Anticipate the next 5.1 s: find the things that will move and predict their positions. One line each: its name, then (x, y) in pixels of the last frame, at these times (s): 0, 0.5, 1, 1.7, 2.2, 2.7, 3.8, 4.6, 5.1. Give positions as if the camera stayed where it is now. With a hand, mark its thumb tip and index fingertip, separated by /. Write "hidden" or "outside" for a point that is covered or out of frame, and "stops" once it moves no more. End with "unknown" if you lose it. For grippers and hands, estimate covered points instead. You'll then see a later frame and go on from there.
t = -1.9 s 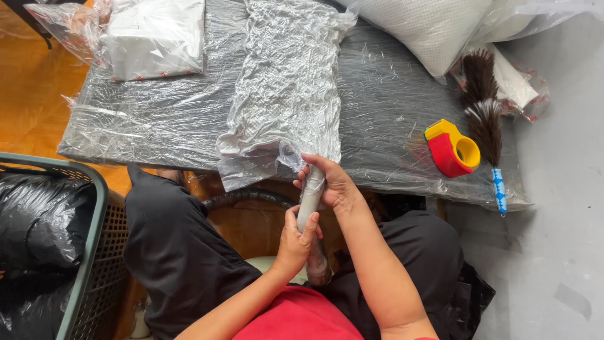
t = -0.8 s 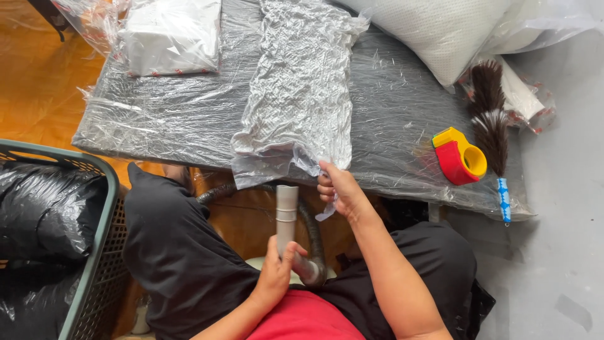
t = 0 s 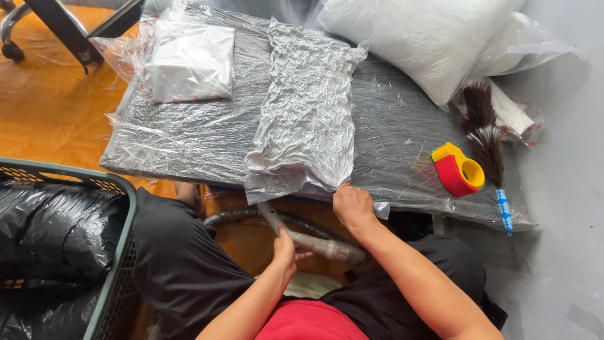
left hand: (280, 221)/(287, 235) (300, 192)/(314, 198) (307, 196)/(323, 199) (259, 236)/(271, 236) outside outside outside (258, 153)/(242, 151) (277, 128)/(259, 134)
right hand: (345, 193)/(352, 191) (341, 194)/(347, 202) (342, 193)/(346, 200) (350, 199)/(352, 187) (348, 194)/(357, 191) (348, 194)/(358, 191) (349, 195)/(355, 192) (345, 192)/(349, 196) (345, 196)/(350, 193)

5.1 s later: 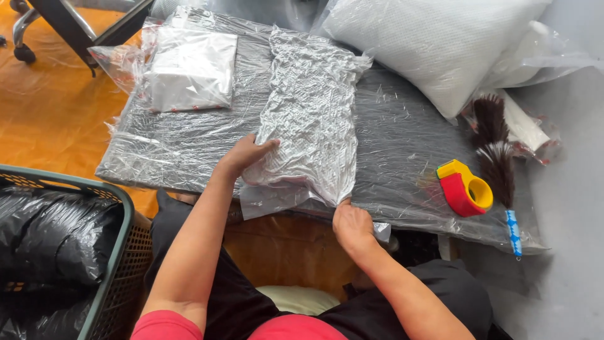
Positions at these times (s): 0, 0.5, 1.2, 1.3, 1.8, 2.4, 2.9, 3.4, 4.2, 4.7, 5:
vacuum-packed white pillow in plastic bag: (310, 115) (328, 81) (352, 132) (350, 134) (307, 79) (305, 121) (306, 125) (305, 127) (306, 131) (308, 130) (322, 139)
left hand: (275, 142)/(258, 146) (387, 120)/(365, 101) (325, 132)/(311, 142) (319, 131)/(307, 139) (383, 129)/(351, 77) (349, 179)/(349, 147) (325, 223)/(325, 221) (330, 221)/(327, 220) (328, 219)/(330, 223) (322, 215)/(324, 223) (324, 214)/(326, 228)
right hand: (345, 212)/(351, 208) (318, 206)/(322, 207) (309, 213)/(317, 217) (307, 212)/(316, 216) (343, 168)/(337, 181) (324, 217)/(326, 222) (324, 223)/(329, 228) (321, 234)/(328, 229) (320, 258)/(316, 242) (434, 284)/(427, 270) outside/(548, 335)

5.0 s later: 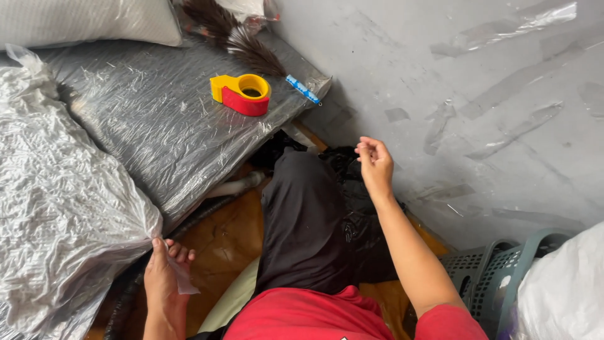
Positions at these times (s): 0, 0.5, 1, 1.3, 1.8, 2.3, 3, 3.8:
vacuum-packed white pillow in plastic bag: (52, 189) (57, 189) (61, 187) (66, 189) (40, 188) (40, 214) (30, 220) (46, 215)
strip of clear tape: (439, 127) (444, 117) (443, 113) (428, 123) (365, 157) (173, 228) (150, 267) (150, 265)
left hand: (154, 237)/(170, 243) (153, 238)/(170, 245) (154, 237)/(170, 244) (154, 237)/(172, 244) (159, 239)/(173, 238) (157, 247)/(173, 245) (127, 258)/(166, 254) (157, 245)/(173, 249)
right hand: (362, 144)/(361, 139) (441, 121)/(444, 122) (438, 123)/(443, 126) (427, 132)/(435, 127) (384, 122)/(380, 117) (205, 204)/(206, 205) (168, 249)/(175, 247) (170, 246)/(177, 242)

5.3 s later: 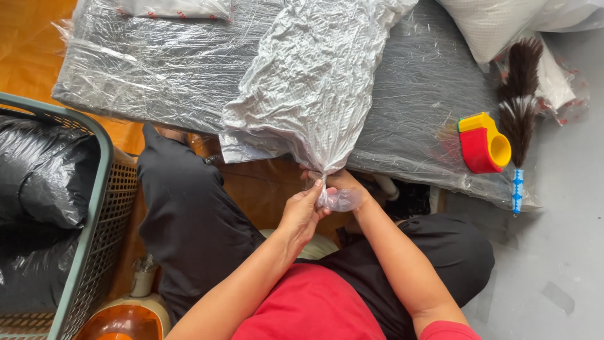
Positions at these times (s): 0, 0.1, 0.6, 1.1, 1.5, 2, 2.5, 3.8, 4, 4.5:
strip of clear tape: (314, 178) (313, 179) (309, 182) (310, 179) (305, 177) (302, 173) (287, 181) (348, 190) (346, 188) (338, 188)
left hand: (322, 177)/(321, 189) (323, 177)/(323, 189) (322, 180)/(317, 186) (322, 180)/(315, 185) (317, 185)/(315, 185) (317, 184)/(316, 181) (315, 188)/(314, 178) (319, 190)/(320, 179) stops
right hand: (307, 174)/(305, 170) (305, 175)/(304, 170) (313, 194)/(303, 181) (325, 181)/(324, 181) (322, 179)/(321, 185) (330, 181)/(341, 188) (298, 181)/(301, 178) (369, 191)/(371, 201) (371, 174)/(367, 197) (329, 188)/(341, 183)

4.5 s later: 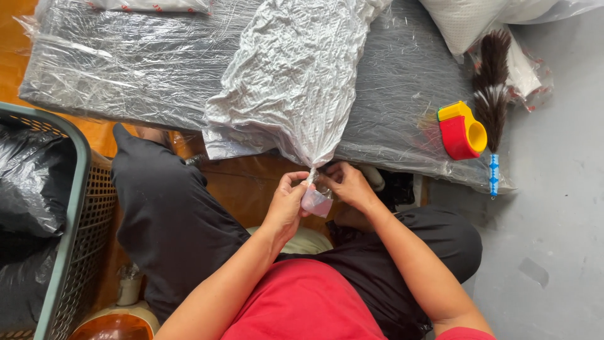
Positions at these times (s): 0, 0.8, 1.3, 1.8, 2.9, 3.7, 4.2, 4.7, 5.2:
strip of clear tape: (326, 181) (292, 171) (269, 173) (274, 171) (330, 176) (338, 181) stops
left hand: (308, 182)/(305, 175) (307, 181)/(302, 179) (309, 183)/(307, 180) (307, 184)/(310, 182) (308, 183)/(310, 178) (321, 178)/(312, 179) (317, 184)/(308, 181) (319, 181)/(319, 182) (319, 179)/(317, 179)
right hand: (317, 181)/(328, 176) (299, 189)/(299, 194) (322, 176)/(331, 163) (266, 189)/(288, 138) (350, 175)/(350, 170) (346, 183)/(344, 180) (351, 186)/(348, 181) stops

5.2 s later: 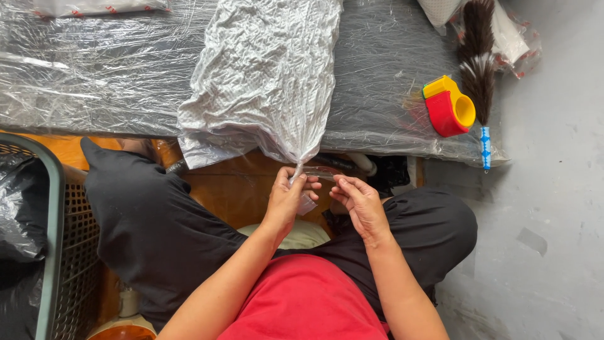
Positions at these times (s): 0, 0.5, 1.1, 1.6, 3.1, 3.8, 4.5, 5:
strip of clear tape: (323, 173) (324, 173) (321, 176) (322, 177) (322, 177) (315, 175) (317, 181) (306, 172)
right hand: (341, 180)/(337, 177) (342, 179)/(343, 168) (326, 192)/(347, 174) (343, 185)/(339, 180) (345, 182)/(334, 177) (326, 182)/(329, 187) (330, 176)/(336, 191) (316, 182)/(330, 157)

